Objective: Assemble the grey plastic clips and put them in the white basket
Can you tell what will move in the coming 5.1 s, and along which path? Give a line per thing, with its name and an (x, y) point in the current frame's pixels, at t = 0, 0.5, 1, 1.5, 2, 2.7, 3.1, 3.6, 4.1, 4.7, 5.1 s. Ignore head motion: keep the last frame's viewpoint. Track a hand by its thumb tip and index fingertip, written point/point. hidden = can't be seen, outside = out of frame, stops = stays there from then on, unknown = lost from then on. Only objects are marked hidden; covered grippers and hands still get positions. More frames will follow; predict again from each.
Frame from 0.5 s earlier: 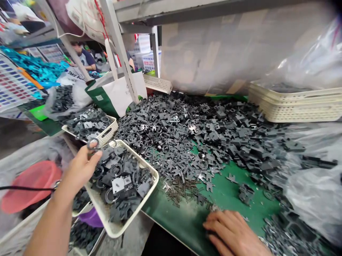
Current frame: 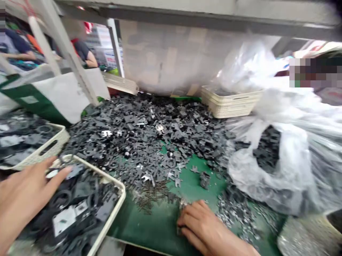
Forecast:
grey plastic clip body: hidden hidden hidden (172, 157) (191, 219) (193, 226) (202, 226) stops
small grey forked slider: hidden hidden hidden hidden hidden hidden hidden (179, 175) (199, 210) (202, 216) (200, 219)
right hand: (185, 227)/(180, 230) (178, 160)/(177, 155) (177, 146)/(173, 145) (174, 156)/(169, 153) (214, 213)/(205, 203) (221, 203)/(217, 204) (224, 205)/(219, 204) (217, 210)/(214, 210) (213, 218)/(207, 217) (203, 227)/(202, 207) (204, 227)/(202, 217)

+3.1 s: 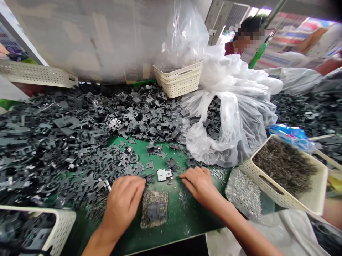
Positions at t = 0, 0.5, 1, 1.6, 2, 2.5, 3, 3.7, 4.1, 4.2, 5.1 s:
small grey forked slider: hidden (135, 170) (151, 200) (156, 204) (154, 208) (156, 210) (154, 209) (152, 214) hidden hidden hidden
left hand: (140, 187)/(146, 182) (137, 170)/(135, 168) (142, 203)/(146, 195) (151, 212)/(155, 201) (149, 216)/(154, 204) (125, 197)/(129, 193) (122, 209)/(125, 206) (141, 221)/(146, 223) (150, 220)/(151, 200) (151, 218)/(151, 199) (152, 218)/(155, 208)
right hand: (183, 180)/(179, 181) (177, 187)/(175, 189) (162, 204)/(158, 204) (158, 214)/(157, 195) (158, 214)/(156, 205) (161, 208)/(165, 216) (156, 211)/(161, 218) (156, 219)/(161, 227) (165, 210)/(170, 219) (165, 211)/(169, 219) (163, 209)/(166, 216)

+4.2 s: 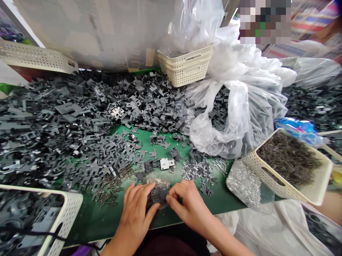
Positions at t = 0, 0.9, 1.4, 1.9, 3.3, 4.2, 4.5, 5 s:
grey plastic clip body: (160, 195) (159, 195) (158, 191) (155, 193) (155, 196) (159, 205) stops
grey plastic ring piece: hidden hidden hidden (132, 141) (151, 192) (166, 185) (163, 185) (160, 184)
left hand: (154, 202)/(154, 185) (155, 202)/(158, 193) (155, 201)/(162, 195) (139, 193)/(139, 181) (155, 200)/(153, 187) (153, 200)/(157, 195) stops
right hand: (168, 196)/(171, 204) (166, 194)/(169, 201) (168, 191)/(168, 190) (136, 144)/(132, 144) (160, 198)/(160, 194) (161, 192)/(157, 187) (159, 194)/(162, 197) (158, 192)/(163, 193)

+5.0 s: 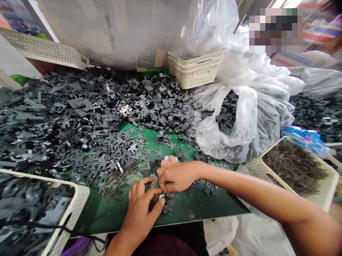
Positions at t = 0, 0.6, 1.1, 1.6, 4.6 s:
dark grey cover plate: (154, 165) (155, 166) (166, 206) (168, 204) hidden
left hand: (159, 199)/(163, 193) (158, 197)/(156, 188) (165, 213)/(165, 195) (160, 211)/(168, 203) unknown
right hand: (164, 190)/(169, 192) (159, 163)/(158, 160) (175, 217)/(171, 198) (173, 213)/(171, 196) (136, 131)/(134, 127)

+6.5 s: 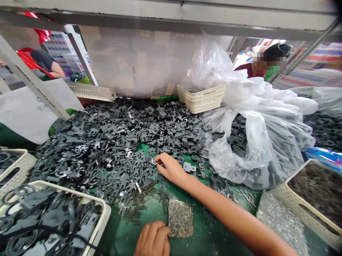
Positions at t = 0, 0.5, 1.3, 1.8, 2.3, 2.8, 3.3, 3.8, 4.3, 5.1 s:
grey plastic ring piece: (155, 161) (168, 184) hidden hidden hidden hidden hidden hidden hidden hidden
small grey forked slider: hidden hidden (164, 196) (177, 228) (184, 230) (184, 227) (187, 229) (179, 219) hidden hidden
left hand: (159, 232)/(169, 232) (159, 232)/(166, 228) (166, 202)/(161, 195) (180, 226)/(173, 221) (182, 226)/(178, 228) (183, 229)/(179, 231) (168, 217)/(169, 218) (171, 223)/(172, 223) (176, 223)/(176, 207) (176, 218)/(177, 206)
right hand: (158, 164)/(153, 162) (175, 191)/(168, 191) outside (204, 232)/(205, 238) (189, 233)/(189, 235) (185, 233)/(187, 224) (187, 233)/(193, 241) (184, 220)/(187, 229) (188, 216)/(193, 226) (184, 209)/(188, 220)

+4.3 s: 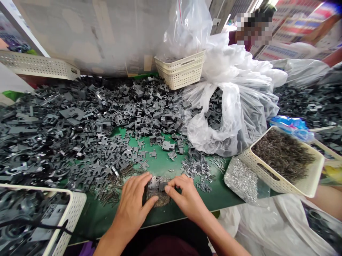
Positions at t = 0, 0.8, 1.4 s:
right hand: (164, 188)/(168, 196) (161, 182)/(165, 191) (144, 166)/(147, 167)

